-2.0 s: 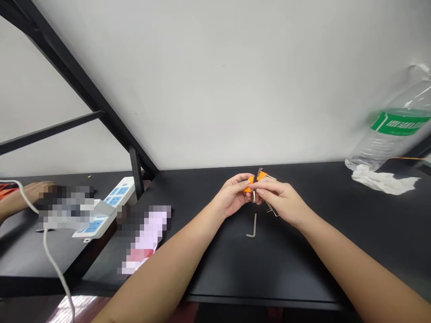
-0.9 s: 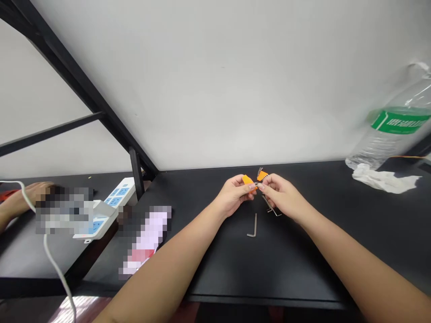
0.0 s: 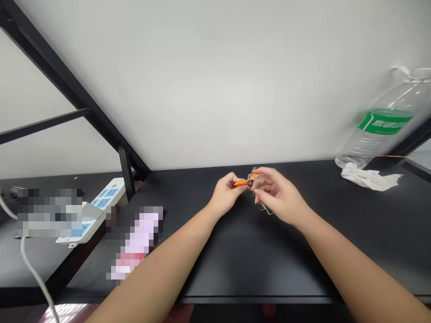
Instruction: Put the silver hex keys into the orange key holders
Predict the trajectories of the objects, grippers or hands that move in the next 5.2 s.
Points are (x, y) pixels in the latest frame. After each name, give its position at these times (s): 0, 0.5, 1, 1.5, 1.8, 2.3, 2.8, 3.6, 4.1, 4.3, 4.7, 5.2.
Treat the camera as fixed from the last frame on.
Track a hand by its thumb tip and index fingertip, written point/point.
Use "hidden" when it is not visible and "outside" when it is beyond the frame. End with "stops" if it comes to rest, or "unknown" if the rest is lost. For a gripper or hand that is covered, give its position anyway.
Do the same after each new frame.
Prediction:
orange hex key holder: (240, 183) (247, 185) (248, 183) (250, 182) (246, 186) (246, 184) (247, 184) (245, 186) (249, 191) (248, 189) (243, 181) (241, 182)
medium silver hex key: (251, 179) (260, 176) (255, 183) hidden hidden hidden hidden hidden hidden hidden hidden hidden
silver hex key: hidden (263, 193) (263, 193) (263, 193) (263, 193) (263, 193) (260, 189) (256, 185) (252, 193) (250, 193) hidden hidden
left hand: (252, 185)/(240, 185) (256, 191)/(246, 190) (255, 189)/(252, 186) (254, 190)/(254, 178) (245, 189)/(257, 184) (245, 190)/(253, 183) (245, 187)/(252, 182) (242, 188)/(252, 183) (247, 192)/(258, 192) (247, 191)/(256, 189) (245, 185)/(249, 181) (245, 184)/(248, 179)
right hand: (256, 191)/(253, 180) (258, 180)/(260, 168) (256, 181)/(252, 181) (255, 180)/(257, 185) (251, 186)/(254, 191) (265, 188)/(267, 195) (269, 197)/(269, 198) (264, 188)/(261, 192) (251, 184)/(261, 190) (251, 184)/(260, 197) (258, 189)/(264, 198) (273, 206)/(272, 209)

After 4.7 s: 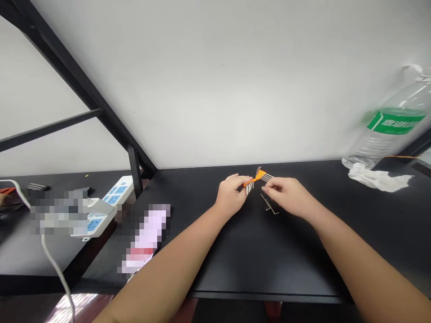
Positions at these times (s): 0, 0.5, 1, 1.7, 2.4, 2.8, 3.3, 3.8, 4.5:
orange hex key holder: (249, 182) (247, 183) (249, 181) (250, 183) (253, 187) (252, 186) (249, 182) (252, 185) (255, 189)
slim silver hex key: (266, 203) (265, 202) (269, 190) (263, 185) (261, 186) (257, 187) hidden hidden hidden
thin silver hex key: (273, 209) (273, 209) (273, 209) (273, 209) (273, 209) (273, 209) (263, 215) (269, 179) (266, 181)
left hand: (251, 185)/(255, 181) (251, 185)/(254, 180) (250, 185)/(253, 180) (251, 186)/(255, 181) (253, 189)/(259, 186) (254, 187)/(259, 184) (252, 186)/(255, 181) (256, 186)/(256, 182) (262, 189)/(258, 185)
right hand: (264, 190)/(270, 199) (278, 207)/(277, 210) (280, 200)/(279, 202) (272, 192)/(270, 193) (264, 183)/(267, 187) (259, 178)/(267, 191) (274, 218)/(273, 223) (265, 179)/(264, 180) (264, 178)/(263, 180)

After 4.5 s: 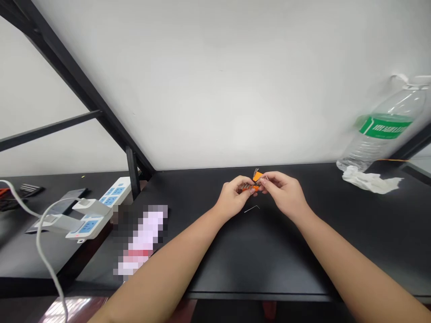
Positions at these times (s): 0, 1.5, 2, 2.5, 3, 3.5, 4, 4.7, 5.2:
orange hex key holder: (251, 188) (251, 187) (251, 186) (247, 179) (245, 182) (248, 182) (247, 185) (252, 189) (248, 181)
tiny silver hex key: (252, 208) (252, 208) (252, 208) (252, 208) (256, 209) (258, 184) (258, 187) (258, 190) hidden
left hand: (258, 188)/(254, 185) (257, 191)/(254, 182) (256, 187)/(251, 178) (250, 181)/(246, 173) (249, 182)/(246, 180) (248, 185)/(253, 180) (248, 187)/(254, 182) (253, 191)/(258, 188) (253, 183)/(249, 178)
right hand: (260, 178)/(259, 180) (257, 185)/(257, 190) (262, 188)/(251, 171) (263, 190)/(253, 177) (266, 209)/(265, 214) (263, 191)/(265, 194) (265, 191)/(267, 195) (256, 181)/(262, 188) (247, 195)/(246, 192)

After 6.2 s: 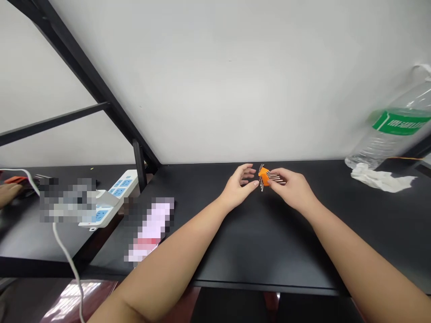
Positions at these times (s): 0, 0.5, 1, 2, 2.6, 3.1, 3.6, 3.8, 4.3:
orange hex key holder: (265, 179) (261, 182) (259, 181) (256, 181) (257, 180) (255, 178) (253, 175) (252, 174) (260, 174)
left hand: (259, 184)/(253, 166) (260, 186)/(261, 177) (264, 183)/(262, 184) (261, 181)/(259, 180) (259, 181)/(260, 179) (256, 180)/(257, 177) (251, 177)/(254, 175) (252, 175)/(252, 174) (258, 174)/(255, 174)
right hand: (269, 182)/(267, 177) (265, 185)/(262, 174) (264, 185)/(258, 168) (263, 192)/(250, 176) (269, 188)/(256, 178) (269, 189)/(254, 179) (268, 191)/(251, 178) (268, 187)/(259, 170) (250, 186)/(250, 196)

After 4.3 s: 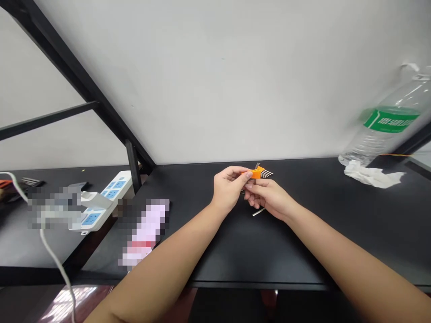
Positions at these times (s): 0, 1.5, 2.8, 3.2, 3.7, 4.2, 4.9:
orange hex key holder: (255, 174) (242, 184) (255, 181) (259, 186) (260, 186) (257, 185) (258, 180)
large silver hex key: hidden (253, 203) (270, 173) (265, 176) (264, 176) (258, 182) hidden
left hand: (253, 174)/(250, 174) (244, 179)/(247, 167) (257, 184)/(251, 179) (262, 188)/(255, 184) (261, 190)/(256, 187) (260, 189)/(260, 187) (258, 184)/(255, 177)
right hand: (245, 187)/(246, 196) (259, 205)/(259, 210) (276, 164)/(277, 165) (271, 170)/(270, 171) (269, 174)/(267, 175) (262, 183)/(259, 187) (278, 193)/(278, 196)

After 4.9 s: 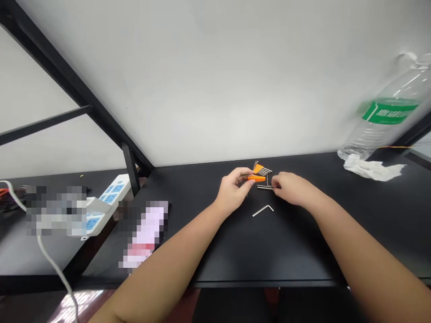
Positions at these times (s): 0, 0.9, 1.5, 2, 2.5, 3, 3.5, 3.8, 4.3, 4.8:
orange hex key holder: (257, 178) (253, 180) (260, 182) (247, 172) (248, 176) (256, 180) (249, 177) (249, 176) (251, 178) (251, 174)
medium silver hex key: (263, 209) (263, 209) (263, 209) (260, 211) (259, 179) (259, 183) hidden hidden hidden hidden
left hand: (257, 182)/(253, 175) (251, 181)/(255, 177) (253, 185)/(259, 185) (241, 175)/(249, 174) (246, 180)/(247, 164) (255, 186)/(264, 179) (246, 177)/(255, 174) (244, 176)/(252, 177) (246, 179)/(250, 167) (244, 176)/(252, 173)
right hand: (278, 191)/(278, 193) (266, 187)/(256, 186) (252, 177)/(264, 181) (272, 212)/(268, 215) (266, 184)/(266, 186) (263, 176)/(272, 187) (274, 174)/(276, 179) (278, 189)/(279, 192) (272, 192)/(274, 196) (266, 186)/(267, 190)

